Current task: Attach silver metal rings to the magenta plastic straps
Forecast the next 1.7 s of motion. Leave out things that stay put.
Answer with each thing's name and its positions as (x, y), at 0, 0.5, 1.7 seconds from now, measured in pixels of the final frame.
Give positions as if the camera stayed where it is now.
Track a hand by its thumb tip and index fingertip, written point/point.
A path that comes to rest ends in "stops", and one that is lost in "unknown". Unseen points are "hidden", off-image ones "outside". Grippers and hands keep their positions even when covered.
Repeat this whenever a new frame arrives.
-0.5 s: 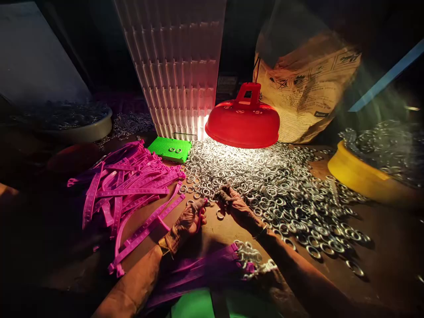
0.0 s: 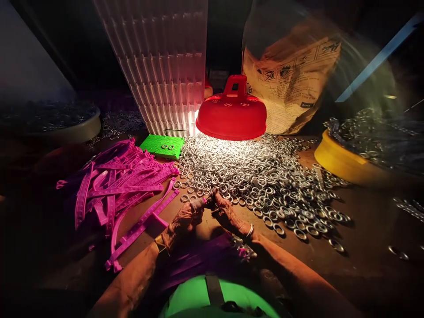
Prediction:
silver metal ring: (205, 201) (211, 219) (211, 264)
left hand: (207, 200)/(204, 206) (219, 222)/(215, 225) unknown
right hand: (214, 209)/(207, 200) (217, 216)/(218, 218) (221, 283)/(218, 280)

